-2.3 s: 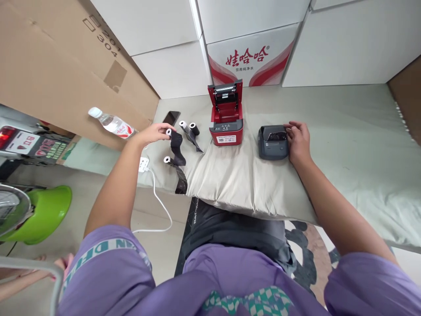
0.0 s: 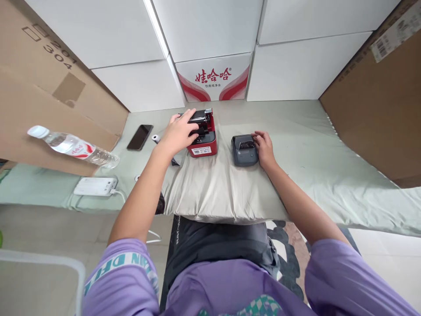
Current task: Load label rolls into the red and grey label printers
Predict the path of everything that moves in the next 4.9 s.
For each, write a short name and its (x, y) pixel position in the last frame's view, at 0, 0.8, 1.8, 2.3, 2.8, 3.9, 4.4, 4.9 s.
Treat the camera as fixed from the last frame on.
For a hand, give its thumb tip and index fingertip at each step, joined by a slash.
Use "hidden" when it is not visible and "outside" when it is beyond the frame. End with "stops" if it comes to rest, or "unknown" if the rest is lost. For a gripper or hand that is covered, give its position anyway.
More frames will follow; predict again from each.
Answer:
black label roll with long tail: (138, 179) (138, 179) (138, 179) (138, 179) (138, 179) (138, 179) (136, 183) (214, 152)
thin black label roll: hidden hidden hidden (242, 145) (244, 140) (167, 172) stops
left hand: (199, 136)/(200, 135) (202, 136)/(202, 122) (228, 164)/(235, 146) (226, 160)/(230, 146) (226, 159)/(230, 145) (226, 159)/(230, 145) (225, 159)/(230, 145) (229, 156)/(232, 145)
right hand: (256, 135)/(255, 134) (255, 136)/(254, 134) (257, 135)/(256, 133) (259, 133)/(252, 131) (246, 140)/(242, 138) (170, 172)/(165, 171) (137, 183)/(133, 182) (212, 159)/(216, 147)

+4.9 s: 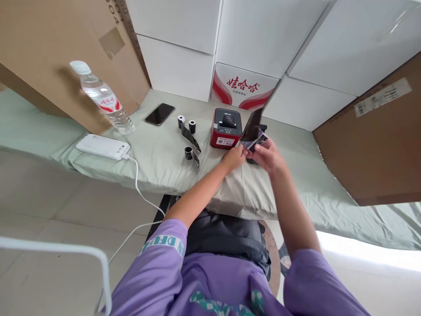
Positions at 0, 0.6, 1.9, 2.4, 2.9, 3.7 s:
black label roll with long tail: (255, 140) (274, 141) (256, 147) (261, 156) stops
left hand: (244, 154)/(248, 145) (240, 156)/(248, 146) (239, 156)/(247, 147) (241, 156)/(247, 143) (244, 158)/(256, 145) (218, 130)/(217, 127)
right hand: (254, 144)/(251, 139) (275, 142)/(271, 134) (259, 140)/(254, 137) (264, 143)/(258, 145) (258, 147)/(255, 150) (241, 124)/(239, 118)

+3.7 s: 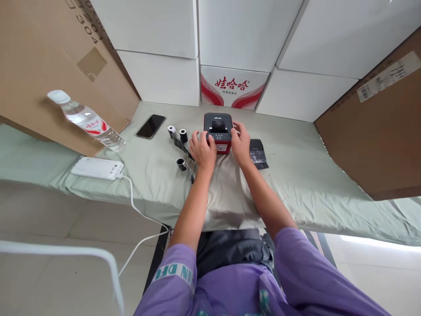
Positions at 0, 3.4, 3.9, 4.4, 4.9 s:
thin black label roll: (182, 164) (178, 158) (191, 129) (207, 114) (222, 112)
right hand: (232, 127)/(229, 120) (176, 151)/(177, 155) (194, 119)/(192, 135) (208, 113)/(204, 113) (223, 106)/(226, 111)

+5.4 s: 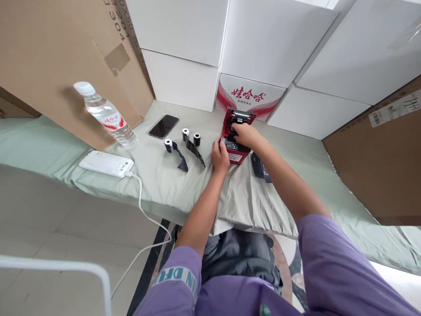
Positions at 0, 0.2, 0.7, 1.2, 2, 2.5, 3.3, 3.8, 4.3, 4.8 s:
thin black label roll: (234, 132) (232, 133) (236, 134) (243, 130) (236, 138) (239, 136) stops
left hand: (219, 142)/(222, 137) (219, 142)/(222, 137) (220, 142)/(222, 135) (232, 144)/(234, 131) (233, 142)/(235, 143) (235, 143)/(237, 143) (235, 145)/(237, 143) (228, 145)/(228, 138) (230, 139)/(231, 141) (232, 137)/(233, 138)
right hand: (237, 137)/(232, 132) (235, 139)/(231, 138) (237, 134)/(232, 134) (244, 125)/(244, 125) (235, 138)/(229, 135) (244, 112)/(242, 108) (240, 137)/(245, 124) (239, 139)/(244, 123) (241, 139)/(245, 129) (241, 139)/(244, 130)

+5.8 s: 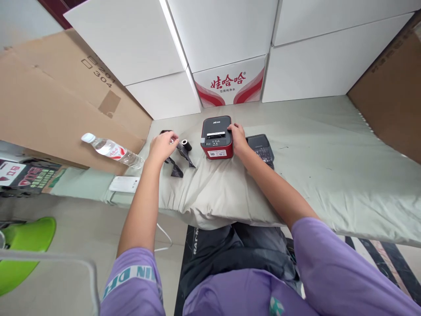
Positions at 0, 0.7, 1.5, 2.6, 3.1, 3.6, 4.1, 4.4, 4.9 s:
thin black label roll: (216, 131) (216, 131) (216, 131) (164, 125) (149, 166) stops
white label roll with dark tail: (176, 144) (176, 144) (176, 144) (176, 144) (176, 144) (176, 144) (182, 131) (187, 120) (216, 114)
left hand: (177, 141)/(178, 140) (196, 142)/(200, 139) (194, 146)/(204, 144) (167, 129)/(165, 122) (156, 168)/(150, 164) (168, 147)/(166, 137) unknown
right hand: (227, 127)/(231, 122) (285, 87)/(281, 82) (252, 103)/(255, 101) (247, 96)/(249, 98) (245, 105)/(246, 101) (248, 104)/(246, 100) (250, 102)/(247, 99) (233, 109)/(233, 107) (217, 111)/(219, 112)

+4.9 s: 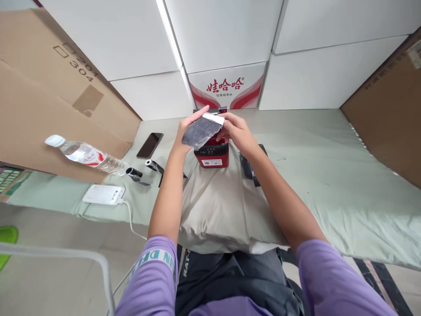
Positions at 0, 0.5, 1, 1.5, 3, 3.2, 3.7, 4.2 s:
red label printer: (212, 151) (212, 151) (212, 151) (212, 151) (212, 151) (212, 151) (212, 151) (210, 139)
white label roll with dark tail: (212, 121) (212, 118) (209, 112) (205, 109) (202, 116) (202, 115) (212, 140) (210, 141)
left hand: (211, 122)/(210, 108) (220, 133)/(217, 104) (215, 125)/(215, 103) (212, 121)/(209, 104) (204, 129)/(204, 110) (200, 123)/(200, 111) (197, 126)/(198, 120) (195, 120)/(200, 114)
right hand: (214, 118)/(215, 119) (213, 123)/(214, 123) (209, 116)/(212, 117) (203, 112)/(204, 111) (202, 122)/(205, 120) (205, 121)/(203, 118) (216, 139)/(212, 138) (214, 125)/(215, 131)

